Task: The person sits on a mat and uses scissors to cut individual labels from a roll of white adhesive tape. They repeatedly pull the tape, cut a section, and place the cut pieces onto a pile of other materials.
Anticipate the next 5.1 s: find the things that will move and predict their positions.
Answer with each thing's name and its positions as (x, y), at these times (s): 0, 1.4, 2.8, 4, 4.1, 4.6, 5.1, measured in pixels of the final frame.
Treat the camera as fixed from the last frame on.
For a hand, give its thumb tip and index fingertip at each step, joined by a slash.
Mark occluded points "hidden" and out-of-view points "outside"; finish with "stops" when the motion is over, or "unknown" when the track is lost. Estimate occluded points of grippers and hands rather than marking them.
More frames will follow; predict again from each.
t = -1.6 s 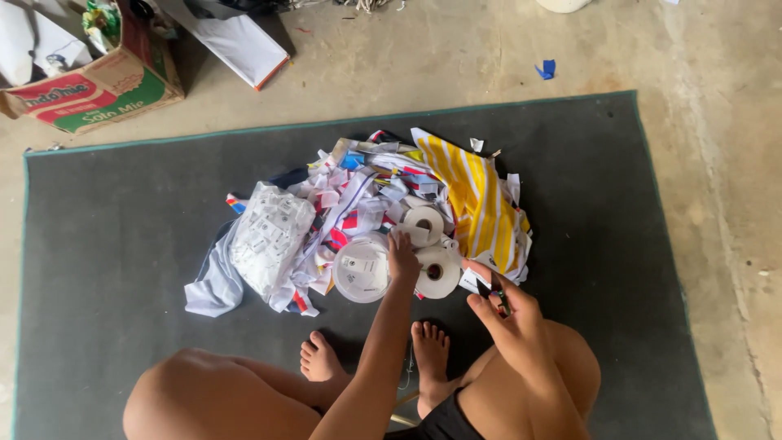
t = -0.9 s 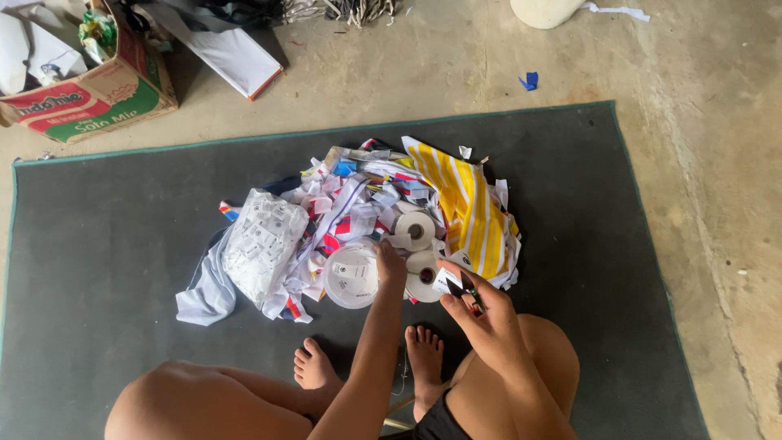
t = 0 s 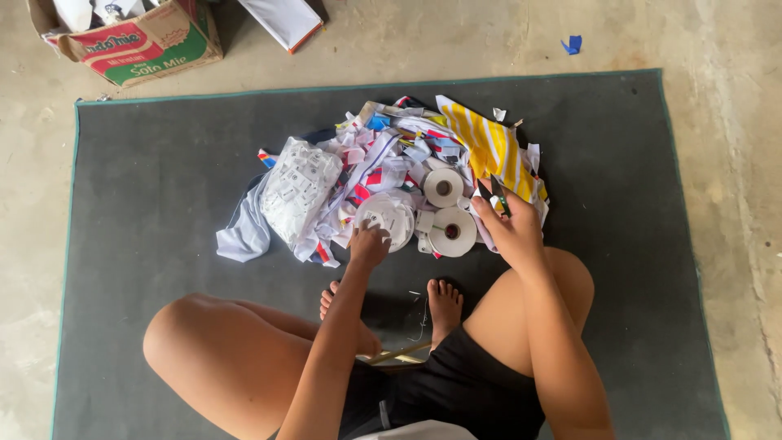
small red-handled thread snips: (495, 198) (544, 199) (655, 224) (671, 237) (707, 272) (671, 237) (632, 246)
white printed label strip: (481, 204) (522, 180) (597, 178) (608, 201) (632, 222) (607, 214) (583, 223)
smaller white label roll: (444, 187) (445, 180) (457, 168) (446, 199) (447, 193) (439, 189) (439, 189)
left hand: (389, 241)/(389, 237) (445, 198)/(442, 164) (448, 174)/(461, 165) (434, 185)/(433, 181) (436, 176)/(436, 177) (464, 215)/(461, 217) (437, 259)/(447, 236)
right hand: (470, 206)/(476, 189) (519, 193)/(517, 170) (666, 213)/(657, 185) (641, 220)/(686, 208) (730, 256)/(700, 255) (648, 227)/(621, 236) (611, 233)/(593, 241)

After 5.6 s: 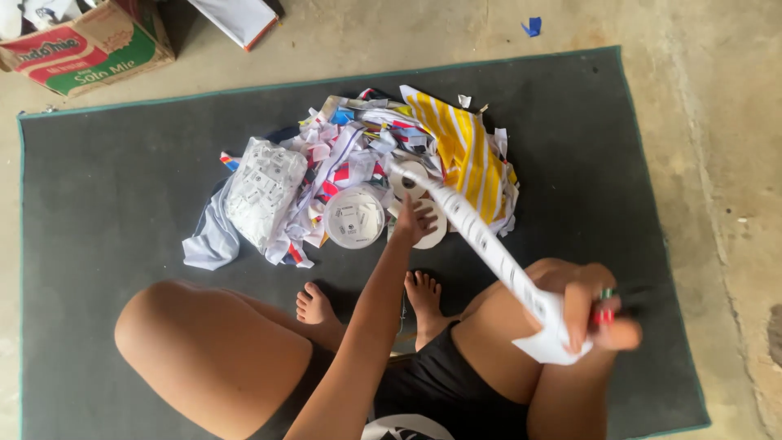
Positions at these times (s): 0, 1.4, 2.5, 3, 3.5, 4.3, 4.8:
small red-handled thread snips: (606, 307) (475, 182) (442, 210) (409, 274) (445, 216) (446, 191) (428, 201)
white printed label strip: (519, 287) (421, 212) (423, 243) (414, 244) (418, 234) (398, 204) (398, 215)
left hand: (406, 192)/(420, 202) (431, 175)/(425, 191) (400, 213)/(396, 211) (418, 232)/(418, 241) (373, 208)/(381, 217) (405, 202)/(414, 177) (396, 191)/(395, 215)
right hand: (604, 341)/(566, 348) (438, 186)/(447, 202) (435, 224)/(435, 204) (419, 296)/(411, 273) (442, 219)/(450, 237) (424, 198)/(426, 191) (402, 219)/(406, 210)

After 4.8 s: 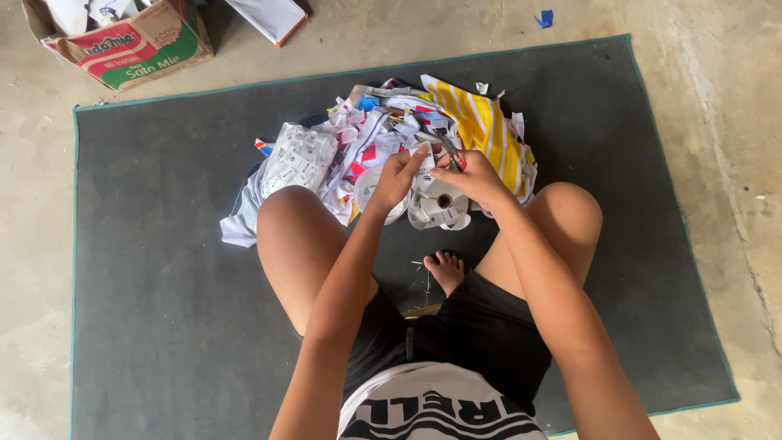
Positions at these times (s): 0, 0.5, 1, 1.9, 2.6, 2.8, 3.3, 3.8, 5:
small red-handled thread snips: (453, 155) (439, 181) (521, 130) (500, 144) (506, 122) (503, 122) (500, 133) (485, 145) (461, 162)
white printed label strip: (425, 171) (418, 188) (458, 189) (426, 175) (462, 166) (457, 163) (460, 177) (444, 195) (424, 191)
left hand: (423, 150)/(422, 174) (399, 134)/(410, 156) (430, 146)/(465, 170) (430, 143)/(439, 142) (466, 170)/(461, 153) (458, 181)/(456, 153) (448, 202)/(438, 144) (443, 196)/(447, 161) (423, 188)/(418, 144)
right hand: (430, 171)/(433, 165) (414, 213)/(441, 210) (478, 124)/(489, 150) (474, 153)/(473, 151) (468, 140)/(471, 136) (467, 139)/(469, 134) (466, 149)/(471, 145) (456, 165)/(463, 160) (473, 136)/(466, 182)

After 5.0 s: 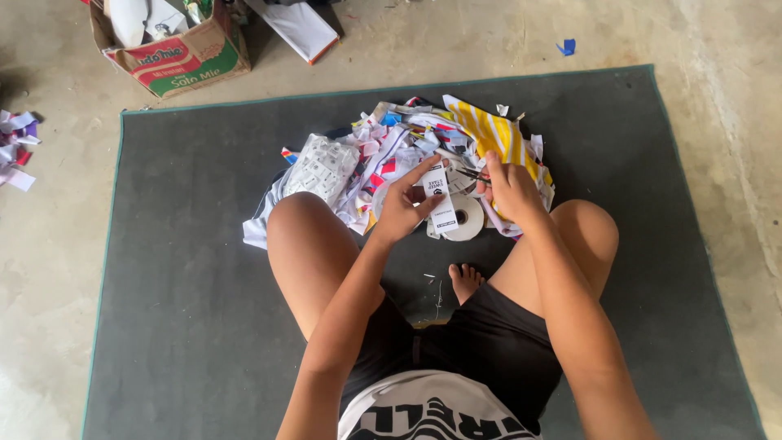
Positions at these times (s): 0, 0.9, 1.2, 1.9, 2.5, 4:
left hand: (438, 197)/(435, 155) (452, 205)/(454, 161) (453, 207)/(454, 167) stops
right hand: (489, 150)/(481, 195) (471, 167)/(484, 194) stops

